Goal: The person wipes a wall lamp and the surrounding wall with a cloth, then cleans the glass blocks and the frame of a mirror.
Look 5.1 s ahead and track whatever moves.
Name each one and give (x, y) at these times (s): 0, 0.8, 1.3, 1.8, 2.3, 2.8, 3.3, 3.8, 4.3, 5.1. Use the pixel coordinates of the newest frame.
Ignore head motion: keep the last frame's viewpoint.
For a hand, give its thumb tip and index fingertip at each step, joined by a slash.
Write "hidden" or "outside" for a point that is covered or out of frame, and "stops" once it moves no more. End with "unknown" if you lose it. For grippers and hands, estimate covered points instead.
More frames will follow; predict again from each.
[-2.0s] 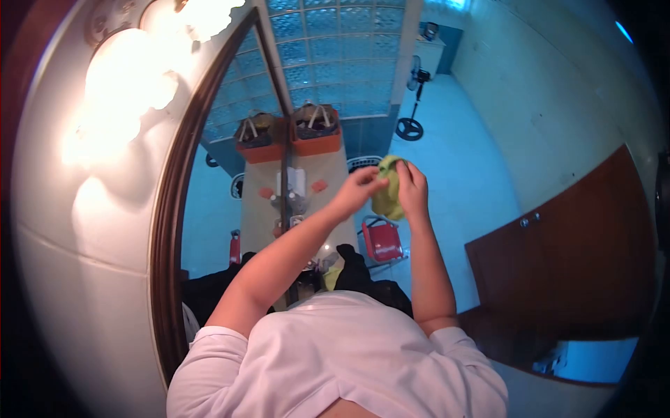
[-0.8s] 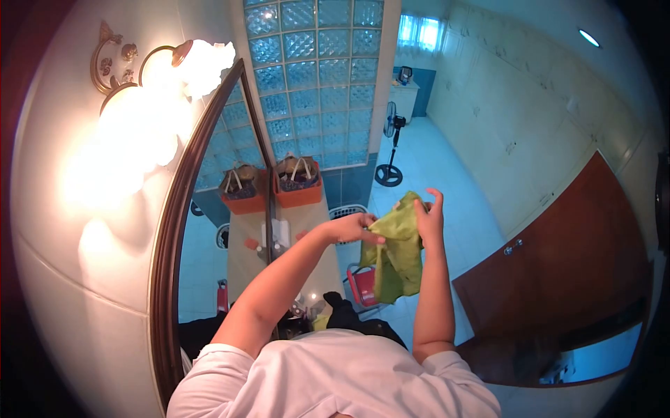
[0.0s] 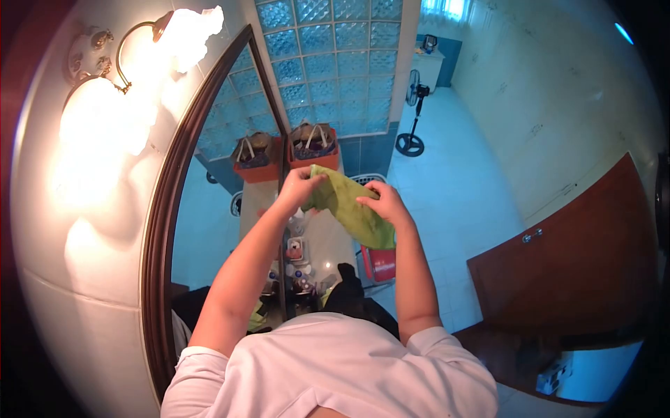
green cloth: (351, 206) (336, 179) (356, 165) (335, 137) (340, 140) (337, 85) (319, 3) outside outside (261, 6)
left hand: (323, 177)/(325, 178) (334, 173)/(333, 172) (288, 90)/(284, 94) (321, 125)/(317, 138) (340, 129)/(341, 136) (329, 65)/(327, 64) (302, 9)/outside (294, 6)/outside outside outside
right hand: (357, 201)/(364, 196) (345, 163)/(349, 161) (355, 157)/(356, 160) (339, 129)/(337, 132) (343, 143)/(347, 142) (342, 81)/(341, 84) (321, 1)/outside outside outside (253, 16)/(247, 13)

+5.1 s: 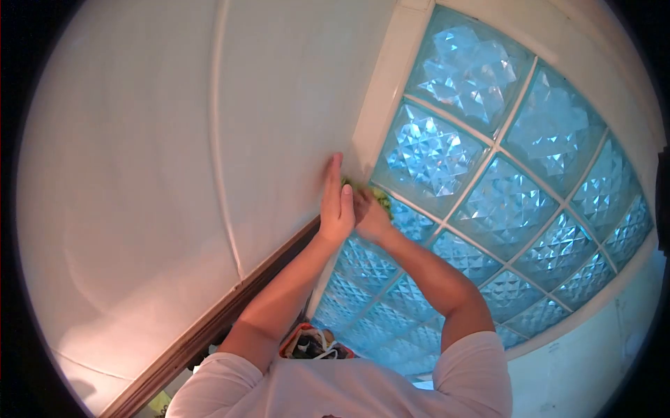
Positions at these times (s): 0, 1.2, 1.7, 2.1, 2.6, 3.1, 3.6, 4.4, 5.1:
green cloth: (374, 198) outside (582, 40) (564, 28) (648, 138) (643, 148) (659, 170) (634, 276) (559, 347)
left hand: (349, 184)/(336, 156) (418, 116)/(404, 80) (436, 63)/(418, 27) (429, 65)/(418, 30) (614, 156)/(631, 125) (624, 143)/(644, 128) unknown
right hand: (346, 210)/(339, 192) (420, 1)/outside (578, 53)/(575, 40) (552, 42)/(551, 28) (638, 141)/(639, 135) (641, 169)/(644, 155) (657, 185)/(659, 173) (633, 272)/(641, 266) (568, 351)/(574, 341)

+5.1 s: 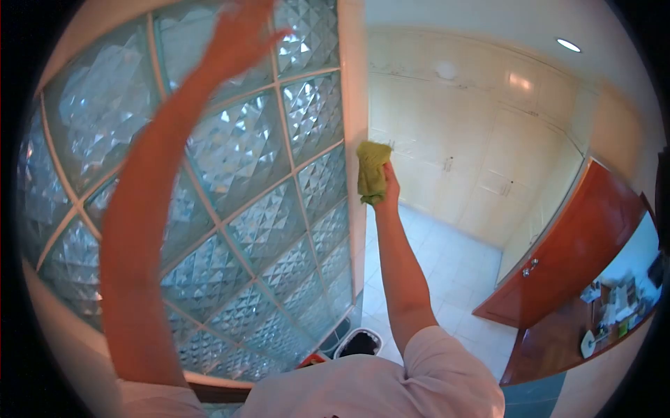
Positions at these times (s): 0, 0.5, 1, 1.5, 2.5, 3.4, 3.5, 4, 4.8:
green cloth: (373, 171) (321, 191) (203, 26) (143, 39) (47, 252) (287, 127) (291, 132) (335, 121) (331, 31)
left hand: (280, 27)/outside (301, 156)/(313, 158) (72, 181)/(75, 150) unknown
right hand: (384, 163)/(379, 150) (340, 168)/(351, 154) (179, 53)/(186, 30) (128, 70)/(134, 37) (67, 275)/(52, 260) (262, 153)/(261, 132) (269, 154)/(279, 132) (313, 139)/(315, 125) (316, 40)/(324, 24)

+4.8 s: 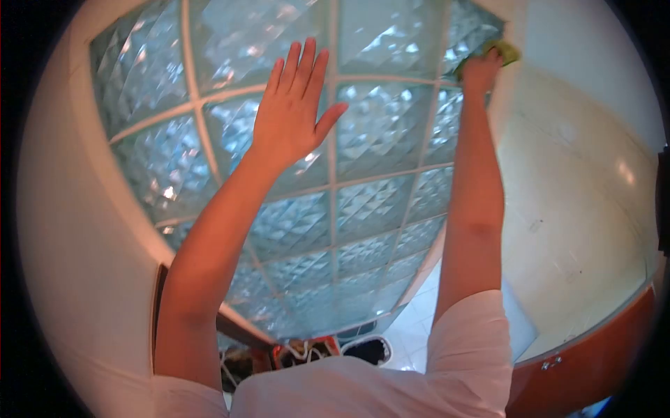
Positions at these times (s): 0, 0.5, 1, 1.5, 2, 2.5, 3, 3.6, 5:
green cloth: (494, 55) (316, 80) (321, 208) (366, 211) (389, 223) (448, 202) (460, 187) (289, 197) (266, 313)
left hand: (342, 103)/(327, 52) (205, 213)/(171, 182) (206, 261)/(177, 243) (271, 264)/(247, 235) (311, 264)/(290, 233) (293, 266)/(270, 237) (314, 251)/(291, 222) (256, 263)/(224, 237) (277, 320)/(251, 295)
right hand: (478, 58)/(489, 45) (305, 112)/(300, 83) (307, 228)/(311, 213) (358, 226)/(364, 208) (376, 232)/(381, 219) (432, 210)/(445, 204) (439, 197)/(454, 185) (279, 222)/(274, 199) (265, 308)/(261, 299)

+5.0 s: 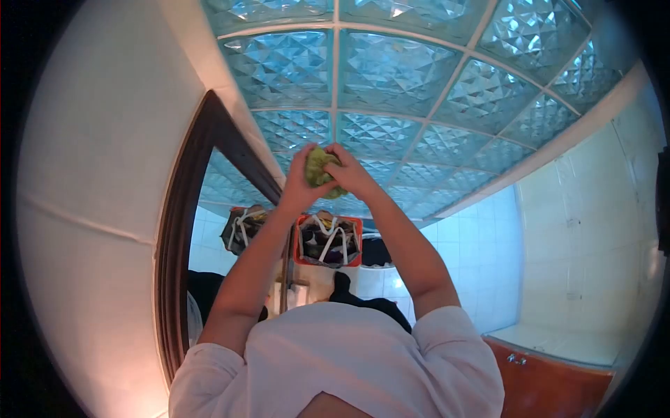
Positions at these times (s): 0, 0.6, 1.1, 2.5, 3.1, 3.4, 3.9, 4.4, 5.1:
green cloth: (325, 171) (199, 106) (172, 181) (157, 394) (158, 363) (157, 336) outside outside outside
left hand: (336, 183)/(314, 144) (235, 162)/(208, 148) (219, 161)/(222, 141) (195, 361)/(192, 347) (187, 379)/(153, 369) (182, 398)/(167, 392) outside (183, 414)/outside outside
right hand: (325, 165)/(323, 153) (201, 115)/(193, 105) (183, 186)/(168, 175) (156, 390)/(141, 386) (174, 361)/(149, 356) (167, 328)/(149, 334) outside outside outside

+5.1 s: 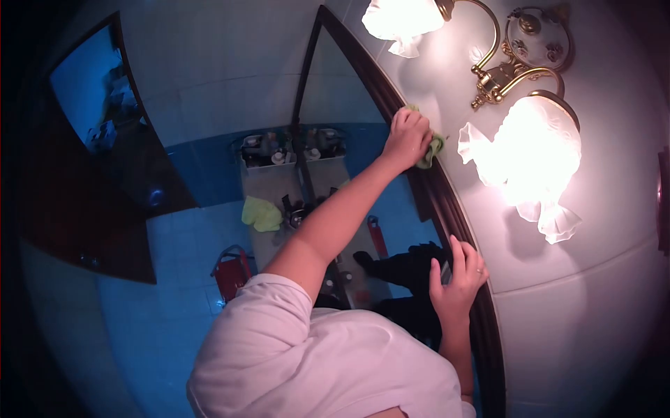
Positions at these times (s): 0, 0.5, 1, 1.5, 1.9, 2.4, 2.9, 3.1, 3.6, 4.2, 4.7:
green cloth: (427, 146) (438, 226) (442, 262) (377, 258) (319, 277) (404, 254) (453, 290) (434, 260) (408, 216) (410, 214) (397, 220)
left hand: (431, 133)/(426, 129) (448, 221)/(446, 205) (449, 250)/(448, 244) (373, 239)/(371, 230) (306, 260)/(304, 253) (391, 239)/(403, 236) (427, 224)/(429, 195) (422, 200)/(420, 171) (404, 149)/(396, 125) (383, 152)/(394, 131) (385, 194)/(394, 187)
right hand: (437, 263)/(455, 239) (421, 253)/(453, 225) (434, 281)/(448, 261) (400, 260)/(403, 253) (320, 279)/(319, 254) (385, 287)/(409, 255) (442, 304)/(456, 285) (426, 275)/(437, 254) (403, 231)/(410, 208) (402, 220)/(411, 202) (402, 218)/(407, 201)

